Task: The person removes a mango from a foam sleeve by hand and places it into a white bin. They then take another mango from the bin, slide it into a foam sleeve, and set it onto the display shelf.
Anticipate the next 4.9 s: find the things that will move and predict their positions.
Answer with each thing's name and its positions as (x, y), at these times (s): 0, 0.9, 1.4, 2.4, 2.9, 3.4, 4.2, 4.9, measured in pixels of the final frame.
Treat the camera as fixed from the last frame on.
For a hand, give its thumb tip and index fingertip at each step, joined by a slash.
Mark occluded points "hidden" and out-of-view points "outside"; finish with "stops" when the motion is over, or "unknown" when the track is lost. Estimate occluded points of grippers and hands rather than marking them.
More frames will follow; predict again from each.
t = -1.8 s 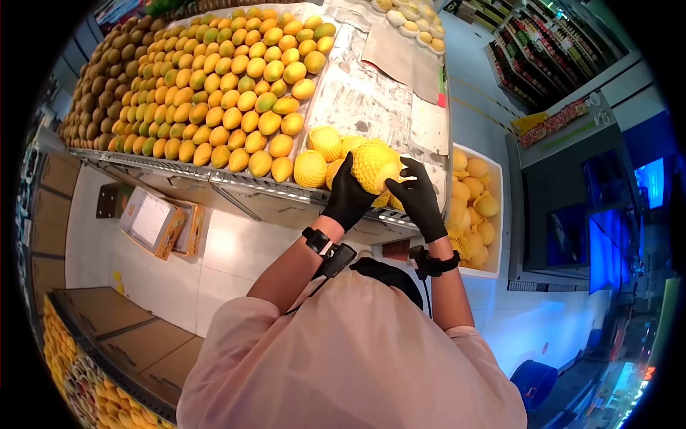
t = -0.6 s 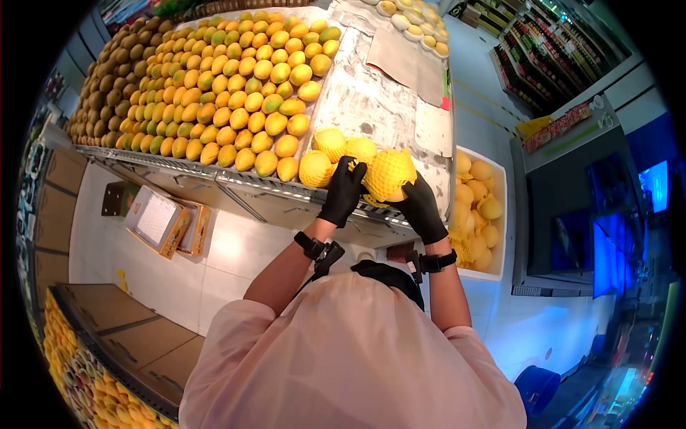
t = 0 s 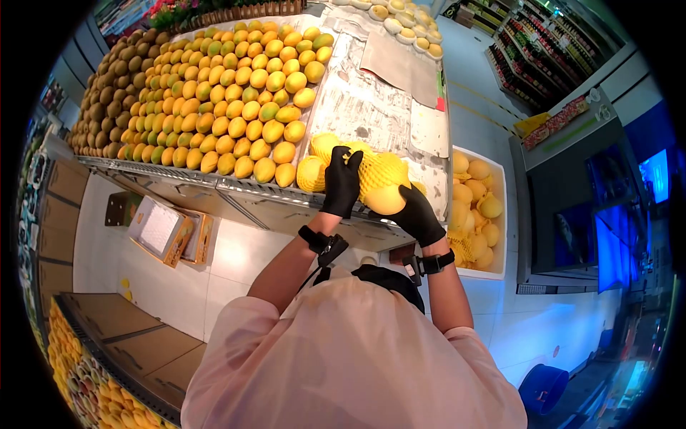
pale yellow round fruit: (385, 187) (379, 174) (374, 180) (462, 180) (486, 204) (522, 214) (538, 221) (467, 244)
yellow foam net sleeve: (379, 172) (370, 165) (359, 155) (373, 163) (423, 171) (448, 190) (452, 207) (434, 221)
left hand: (361, 154)/(350, 152) (367, 169)/(376, 162) (340, 160)/(360, 154) (386, 180)/(370, 163) (435, 193)/(416, 170) (455, 207)/(444, 190) (452, 212)/(452, 206) (442, 233)/(432, 217)
right hand: (392, 194)/(386, 179) (383, 180)/(398, 159) (387, 180)/(378, 172) (433, 197)/(438, 179) (467, 219)/(482, 185) (495, 227)/(507, 209) (518, 223)/(525, 214) (457, 246)/(455, 238)

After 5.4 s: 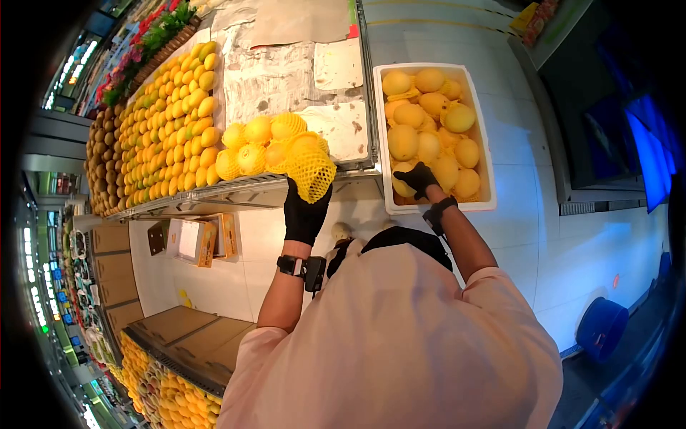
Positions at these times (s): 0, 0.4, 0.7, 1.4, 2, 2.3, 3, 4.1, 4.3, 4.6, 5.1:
yellow foam net sleeve: (312, 175) (347, 172) (383, 185) (440, 141) (442, 120) (437, 118) (432, 129) stops
left hand: (329, 184)/(310, 169) (347, 179)/(346, 166) (362, 175)/(373, 173) (351, 181)/(357, 173) (323, 192)/(330, 184) (316, 196)/(325, 189) (294, 211)/(301, 205) (257, 197)/(256, 210) (252, 199)/(251, 207) (241, 195)/(238, 200) (233, 194)/(231, 200)
right hand: (395, 175)/(413, 173) (410, 178)/(413, 173) (417, 165)/(409, 172) (454, 142)/(458, 129) (448, 126)/(453, 114) (434, 119)/(439, 104) (432, 128)/(436, 122) (380, 129)/(376, 130) (351, 138)/(352, 137) (314, 162)/(320, 123) (298, 166)/(294, 135)

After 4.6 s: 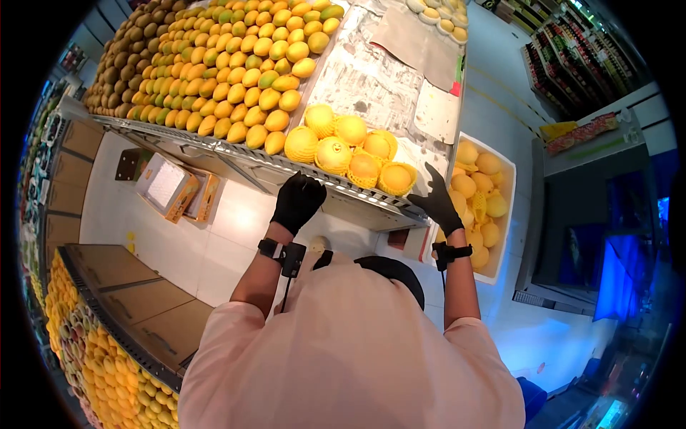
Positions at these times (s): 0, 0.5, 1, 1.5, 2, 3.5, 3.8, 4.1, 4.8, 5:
yellow fruit with dark spots: (397, 177) (390, 174) (415, 175) (399, 169) (356, 173) (370, 171) (385, 170) (367, 171) (364, 178) (380, 184)
yellow foam net sleeve: (397, 184) (390, 178) (415, 176) (403, 170) (355, 173) (353, 171) (341, 172) (331, 173) (331, 172) (344, 174)
left hand: (320, 189)/(314, 193) (308, 182)/(301, 187) (286, 165)/(285, 170) (305, 161)/(326, 160) (327, 159)/(340, 140) (325, 182)/(324, 162) (327, 185)/(323, 160) (342, 205)/(334, 140) (339, 192)/(337, 161) (344, 186)/(346, 168)
right hand: (408, 198)/(426, 166) (380, 189)/(395, 160) (407, 177)/(424, 163) (407, 174)/(402, 157) (359, 177)/(370, 150) (365, 189)/(383, 156) (375, 183)/(386, 159) (360, 186)/(380, 155) (350, 199)/(372, 162) (369, 199)/(378, 176)

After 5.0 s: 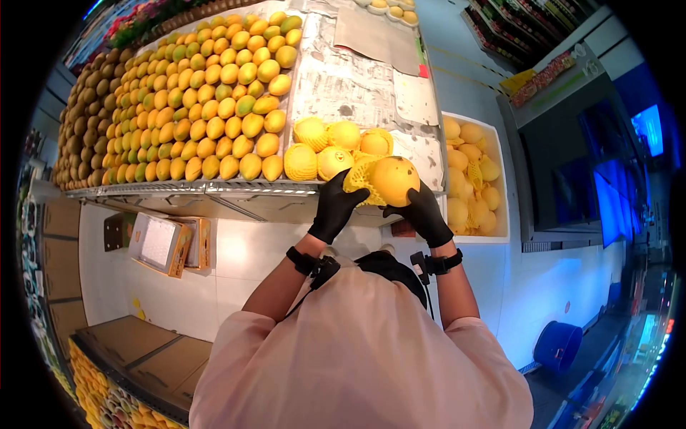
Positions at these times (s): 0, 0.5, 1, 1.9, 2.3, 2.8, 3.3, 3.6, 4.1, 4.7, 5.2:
yellow fruit with dark spots: (396, 180) (452, 190) (482, 196) (482, 156) (478, 162) stops
yellow foam net sleeve: (361, 180) (401, 185) (451, 187) (476, 173) (478, 174) (481, 175) hidden hidden hidden hidden hidden
left hand: (368, 191)/(362, 174) (399, 185)/(390, 181) (454, 190)/(449, 192) (444, 196)/(446, 198) (441, 201)/(442, 202) (422, 190)/(421, 203) (376, 196)/(385, 209) (358, 196)/(366, 189) (336, 182)/(335, 164) (287, 180)/(300, 167) (263, 189)/(277, 180)
right hand: (396, 198)/(395, 173) (467, 197)/(446, 187) (493, 202)/(479, 192) (476, 156)/(486, 155) (475, 162)/(490, 164) (491, 172)/(488, 184) (480, 175)/(475, 176) (470, 170)/(465, 171) (459, 160)/(451, 156) (411, 156)/(409, 148) (368, 148)/(381, 123)

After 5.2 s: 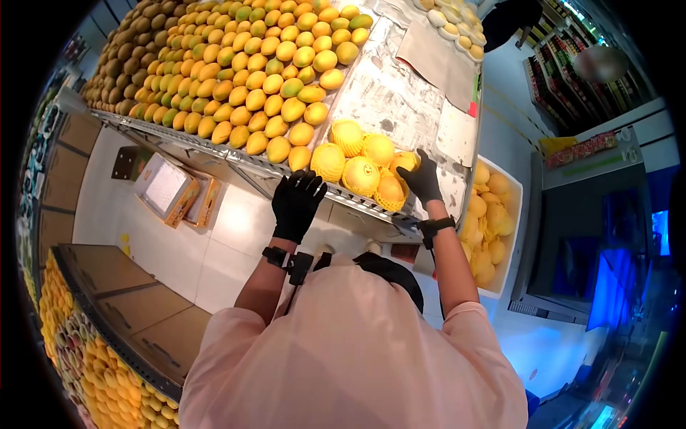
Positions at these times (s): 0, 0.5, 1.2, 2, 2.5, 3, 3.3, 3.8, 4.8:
golden yellow round fruit: (405, 164) (403, 162) (423, 171) (410, 175) (399, 166) (392, 164) (392, 175) (427, 179) (467, 229)
yellow foam net sleeve with sticker: (406, 162) (403, 160) (422, 171) (402, 175) (395, 166) (388, 164) (360, 156) (345, 153) (428, 192)
left hand: (284, 178)/(301, 173) (281, 181)/(298, 175) (313, 184)/(320, 185) (367, 160)/(388, 171) (388, 179)/(389, 156) (376, 178)/(366, 153) (358, 172)/(355, 156) (346, 178)/(334, 155) (409, 188)/(418, 186)
right hand: (398, 170)/(418, 149) (394, 168)/(409, 155) (427, 171)/(438, 162) (411, 180)/(425, 155) (397, 191)/(423, 158) (401, 183)/(403, 167) (403, 185)/(399, 164) (401, 196)/(406, 179) (483, 237)/(477, 220)

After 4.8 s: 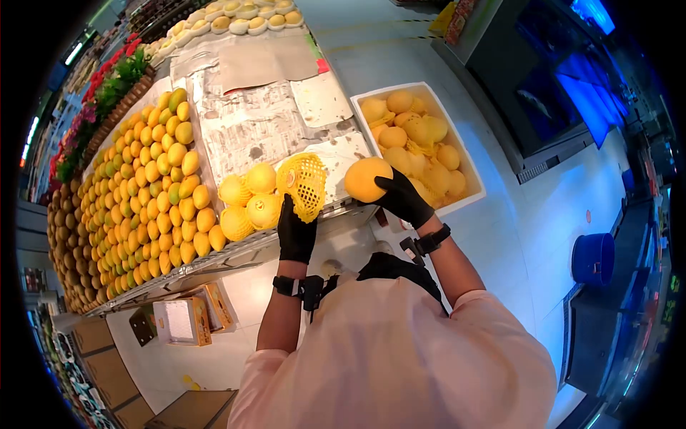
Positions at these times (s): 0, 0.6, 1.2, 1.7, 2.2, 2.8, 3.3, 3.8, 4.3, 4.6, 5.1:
golden yellow round fruit: (368, 179) (492, 175) (505, 181) (493, 174) (460, 181) stops
yellow foam net sleeve with sticker: (302, 186) (418, 160) (473, 167) (475, 178) (458, 186) stops
left hand: (287, 196)/(297, 185) (400, 167)/(402, 161) (458, 164)/(458, 165) (437, 178)/(438, 172) (400, 185)/(405, 181) (390, 193)/(396, 186) (364, 204)/(369, 197) (344, 219)/(348, 214) (350, 216)/(355, 210) (349, 218)/(354, 211) (341, 234)/(339, 228)
right hand: (379, 178)/(368, 165) (501, 174)/(491, 166) (513, 180)/(503, 173) (494, 170)/(490, 168) (456, 177)/(460, 176) (463, 172)/(465, 174) (464, 160)/(466, 164) (461, 170)/(466, 170) (456, 181)/(460, 168) (455, 181)/(454, 166) (446, 160)/(447, 151)

